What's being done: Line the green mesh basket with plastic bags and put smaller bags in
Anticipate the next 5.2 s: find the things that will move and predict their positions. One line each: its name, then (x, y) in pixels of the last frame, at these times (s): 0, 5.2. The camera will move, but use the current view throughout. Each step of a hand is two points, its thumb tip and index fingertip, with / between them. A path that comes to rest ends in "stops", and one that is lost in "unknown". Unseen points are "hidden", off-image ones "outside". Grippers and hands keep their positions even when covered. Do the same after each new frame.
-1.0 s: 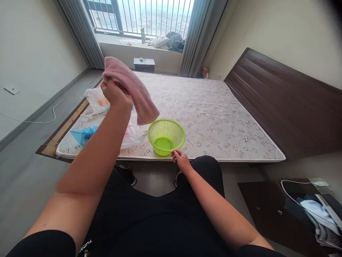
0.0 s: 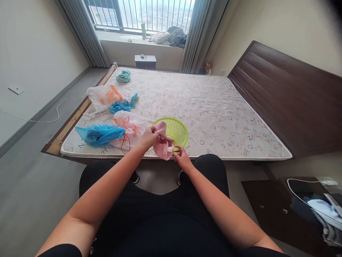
green mesh basket: (173, 135) (175, 161)
left hand: (161, 134)/(158, 133) (161, 161)/(160, 154)

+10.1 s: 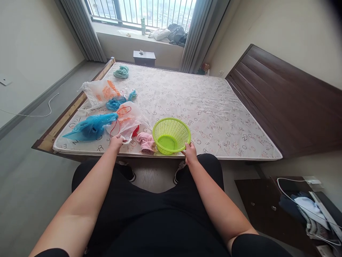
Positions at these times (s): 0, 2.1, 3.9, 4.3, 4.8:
green mesh basket: (172, 136) (176, 142) stops
white plastic bag with orange print: (130, 120) (178, 113) (171, 132) (167, 127) (173, 135)
left hand: (126, 140)/(124, 136) (157, 116)/(156, 116) unknown
right hand: (185, 142)/(185, 141) (199, 114)/(204, 103) (187, 130)/(191, 119) (176, 119)/(172, 118) (185, 129)/(182, 130)

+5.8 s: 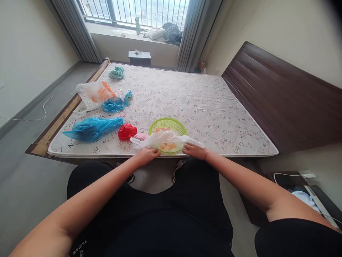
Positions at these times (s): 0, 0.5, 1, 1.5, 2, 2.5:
green mesh basket: (168, 134) (168, 134) (169, 140) (167, 147) (166, 150) (168, 152)
white plastic bag with orange print: (167, 141) (167, 136) (168, 142) (165, 147) (165, 149) (166, 152)
left hand: (155, 157)/(158, 157) (160, 140)/(155, 139) (158, 151)/(157, 140) (153, 133)/(149, 125) (153, 128)/(154, 131) (148, 140)/(147, 138)
right hand: (187, 151)/(186, 154) (182, 138)/(183, 132) (182, 131)/(181, 124) (181, 133)/(176, 126) (180, 133)/(174, 127) (180, 137)/(177, 131)

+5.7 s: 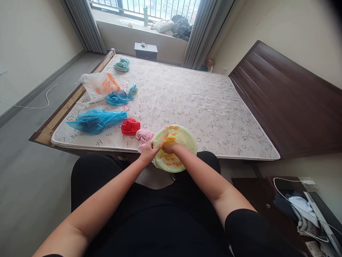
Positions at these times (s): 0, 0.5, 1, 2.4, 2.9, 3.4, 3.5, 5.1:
green mesh basket: (175, 148) (173, 146) (173, 147) (173, 147) (172, 143) (170, 136) stops
white plastic bag with orange print: (174, 146) (172, 144) (172, 145) (172, 145) (171, 142) (170, 134) (170, 134) (171, 137)
left hand: (161, 147)/(159, 144) (154, 144)/(153, 144) (157, 145)/(155, 144) (158, 143)/(156, 144) (158, 138)/(154, 139) (173, 151)/(170, 147) (173, 157)/(168, 154) (163, 153)/(165, 152)
right hand: (163, 150)/(163, 149) (161, 157)/(160, 151) (162, 149)/(163, 150) (163, 147)/(164, 145) (166, 149)/(167, 151) (177, 155)/(176, 156) (177, 155)/(176, 157) unknown

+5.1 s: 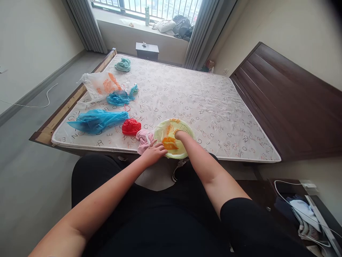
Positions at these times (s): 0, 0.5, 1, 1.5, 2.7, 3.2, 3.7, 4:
green mesh basket: (174, 138) (173, 138) (174, 139) (174, 138) (172, 137) (171, 137) (168, 137) (161, 137)
white plastic bag with orange print: (173, 138) (173, 135) (174, 136) (173, 137) (171, 136) (170, 136) (167, 137) (161, 137)
small red plastic bag: (131, 127) (131, 127) (131, 127) (131, 127) (131, 127) (129, 122) (127, 116) (152, 110)
left hand: (164, 154)/(166, 154) (163, 154)/(166, 153) (165, 157)/(167, 156) (145, 141)/(147, 134) (143, 141)/(141, 133) unknown

